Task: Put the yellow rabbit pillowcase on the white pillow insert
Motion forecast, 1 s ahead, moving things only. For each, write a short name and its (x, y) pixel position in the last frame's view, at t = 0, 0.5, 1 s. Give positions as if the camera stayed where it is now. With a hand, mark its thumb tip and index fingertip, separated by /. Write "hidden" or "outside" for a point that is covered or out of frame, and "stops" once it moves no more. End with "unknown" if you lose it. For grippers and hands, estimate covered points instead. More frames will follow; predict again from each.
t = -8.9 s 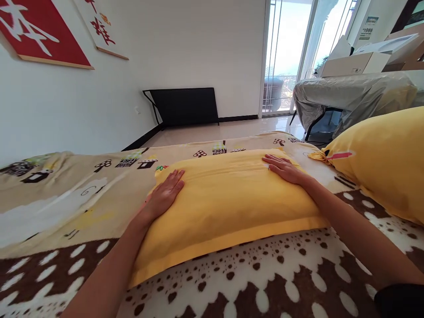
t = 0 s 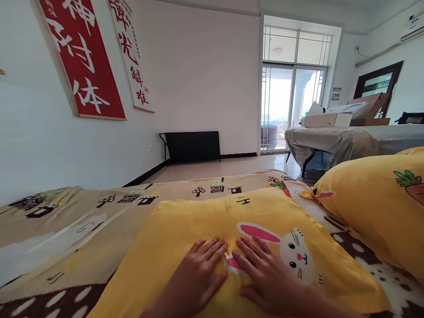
left hand: (223, 276)/(231, 249) (200, 278)/(210, 270) unknown
right hand: (243, 284)/(233, 254) (262, 241)/(249, 223) (294, 218)/(285, 203)

